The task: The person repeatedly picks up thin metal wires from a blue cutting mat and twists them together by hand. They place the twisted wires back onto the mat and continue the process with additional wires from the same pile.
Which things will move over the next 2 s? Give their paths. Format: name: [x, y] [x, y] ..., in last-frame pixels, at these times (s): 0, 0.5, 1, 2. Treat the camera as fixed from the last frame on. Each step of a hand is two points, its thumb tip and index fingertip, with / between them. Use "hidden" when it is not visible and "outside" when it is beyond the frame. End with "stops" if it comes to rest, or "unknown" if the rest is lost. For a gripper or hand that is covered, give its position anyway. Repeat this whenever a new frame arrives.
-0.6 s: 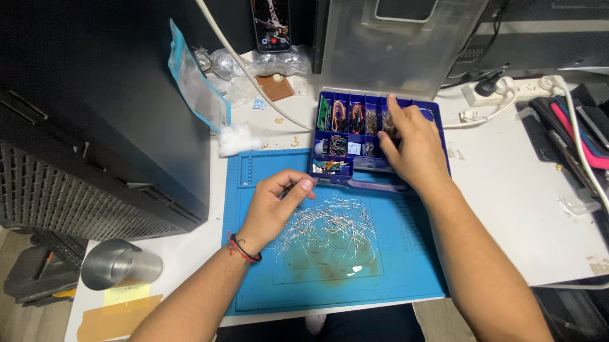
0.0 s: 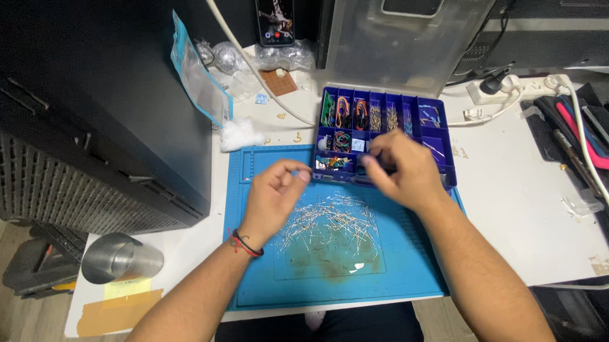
pile of thin metal wires: [326, 223] [296, 224] [302, 225] [298, 229]
left hand: [303, 174]/[307, 173] [266, 151]/[278, 163] [289, 159]/[298, 171] [283, 171]/[293, 174]
right hand: [364, 158]/[371, 152] [311, 228]/[301, 201] [314, 209]/[308, 195] [315, 218]/[305, 213]

